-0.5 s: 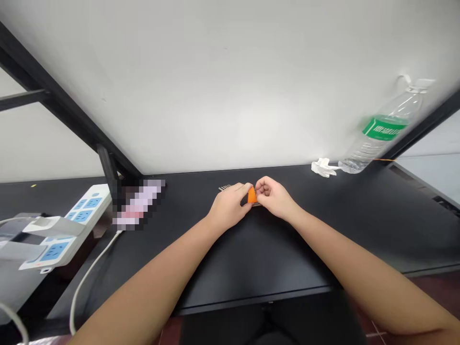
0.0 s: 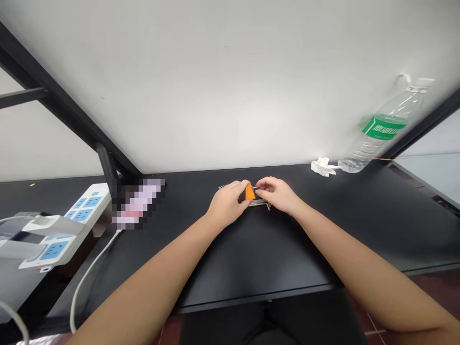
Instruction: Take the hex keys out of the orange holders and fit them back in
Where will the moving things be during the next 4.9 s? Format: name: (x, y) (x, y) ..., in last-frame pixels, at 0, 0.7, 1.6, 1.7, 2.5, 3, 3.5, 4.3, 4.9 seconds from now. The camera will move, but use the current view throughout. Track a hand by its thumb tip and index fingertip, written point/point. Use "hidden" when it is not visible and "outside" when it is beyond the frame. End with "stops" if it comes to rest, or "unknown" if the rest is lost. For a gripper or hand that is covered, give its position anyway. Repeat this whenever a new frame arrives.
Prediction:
small silver hex key: (256, 189) (258, 201) hidden hidden hidden hidden hidden hidden hidden
thin silver hex key: hidden hidden (256, 188) (256, 188) (256, 204) hidden hidden hidden hidden
right hand: (258, 191)/(257, 189) (266, 202)/(262, 202) (257, 195)/(254, 189) (258, 195)/(255, 189) (267, 204)/(262, 206) (255, 192)/(256, 192) (256, 192)/(253, 191) (265, 191)/(260, 187) (262, 211)/(264, 209)

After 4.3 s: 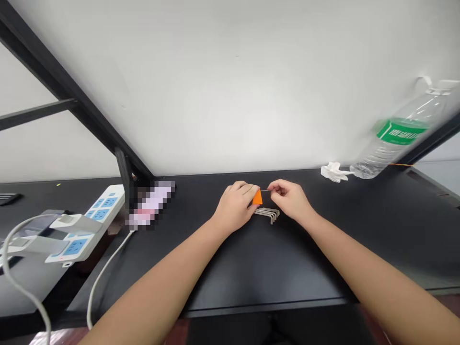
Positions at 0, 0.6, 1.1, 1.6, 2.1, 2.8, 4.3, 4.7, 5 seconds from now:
largest silver hex key: (264, 215) (264, 215) (264, 215) (264, 215) (264, 215) (264, 215) (266, 211) (271, 202) (270, 206)
smallest silver hex key: (264, 190) (267, 198) (268, 199) (279, 198) (282, 204) (284, 206) hidden hidden hidden
right hand: (273, 195)/(268, 191) (270, 215)/(272, 214) (277, 199)/(274, 202) (284, 200)/(278, 199) (285, 198)/(274, 199) (294, 201)/(291, 207) (274, 213)/(274, 212) (281, 205)/(278, 205) (280, 207)/(280, 209)

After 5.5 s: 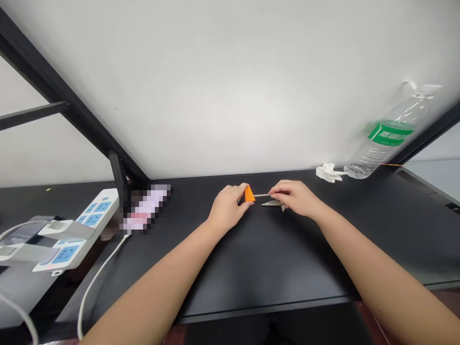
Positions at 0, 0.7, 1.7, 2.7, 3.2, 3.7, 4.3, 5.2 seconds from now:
orange hex key holder: (249, 195) (249, 195) (251, 199) (254, 203) (253, 201) stops
largest silver hex key: (264, 196) (265, 196) (248, 205) (252, 209) (251, 207) stops
large silver hex key: hidden hidden (272, 208) (262, 206) hidden hidden hidden hidden
medium-large silver hex key: hidden hidden hidden hidden (275, 203) (269, 198) (263, 198) (265, 195)
left hand: (250, 202)/(249, 189) (251, 202)/(250, 189) (249, 207)/(251, 197) (255, 210)/(255, 202) (254, 208)/(255, 198) (253, 207)/(254, 195) (254, 206)/(254, 193) (256, 205)/(254, 195)
right hand: (274, 195)/(270, 198) (275, 194)/(271, 196) (279, 207)/(278, 212) (269, 206)/(259, 210) (282, 202)/(280, 206) (278, 201)/(277, 205) (274, 198)/(269, 201) (278, 195)/(271, 199)

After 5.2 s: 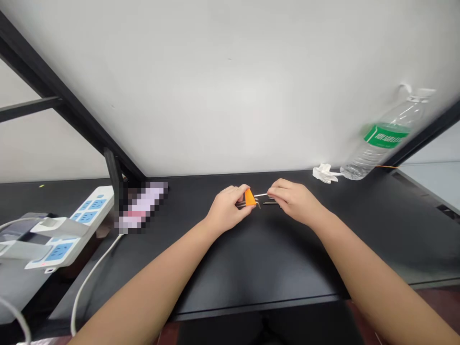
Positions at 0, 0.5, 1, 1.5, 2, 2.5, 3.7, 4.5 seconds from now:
small silver hex key: hidden hidden hidden hidden hidden hidden (270, 198) (261, 201)
right hand: (274, 196)/(268, 199) (275, 197)/(268, 203) (274, 201)/(269, 202) (278, 204)/(277, 207) (272, 199)/(266, 204) (271, 197)/(266, 202) (278, 210)/(278, 211) (271, 199)/(266, 205)

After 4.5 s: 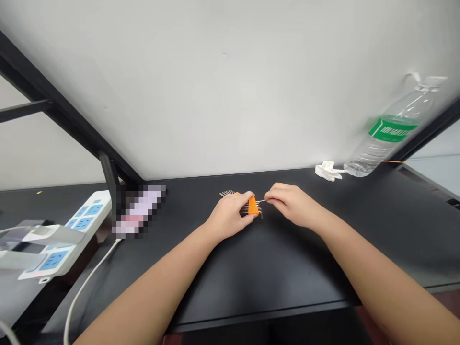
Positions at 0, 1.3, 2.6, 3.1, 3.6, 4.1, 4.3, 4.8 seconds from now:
thin silver hex key: hidden (267, 195) (259, 201) (261, 198) (261, 202) (262, 199) (262, 203) hidden
right hand: (272, 198)/(267, 205) (270, 197)/(270, 200) (270, 199)/(262, 205) (272, 197)/(264, 203) (270, 202)/(265, 210) (273, 198)/(266, 204) (271, 205)/(267, 211) (283, 196)/(281, 195)

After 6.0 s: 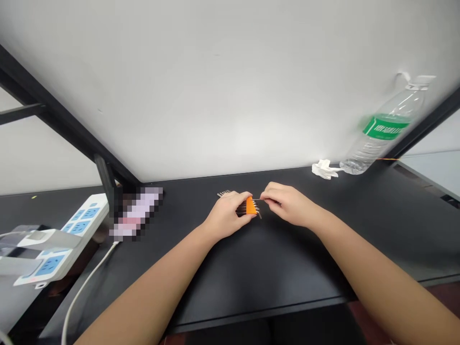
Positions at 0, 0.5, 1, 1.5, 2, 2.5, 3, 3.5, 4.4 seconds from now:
orange hex key holder: (251, 206) (250, 205) (252, 209) (250, 207) (251, 209) (255, 211) (244, 199) stops
largest silver hex key: (249, 213) (249, 212) (251, 216) (249, 214) (250, 216) (254, 219) (250, 202) (260, 209) (261, 210)
left hand: (253, 214)/(252, 200) (253, 214)/(252, 199) (254, 217)/(255, 201) (253, 215)/(254, 200) (254, 218)/(255, 202) (258, 221)/(257, 205) (245, 206)/(244, 194) stops
right hand: (269, 200)/(261, 205) (271, 198)/(262, 201) (270, 200)/(260, 204) (271, 196)/(261, 201) (267, 201)/(258, 206) (254, 201)/(259, 211) (257, 205)/(257, 202) (264, 201)/(264, 197) (271, 201)/(267, 197)

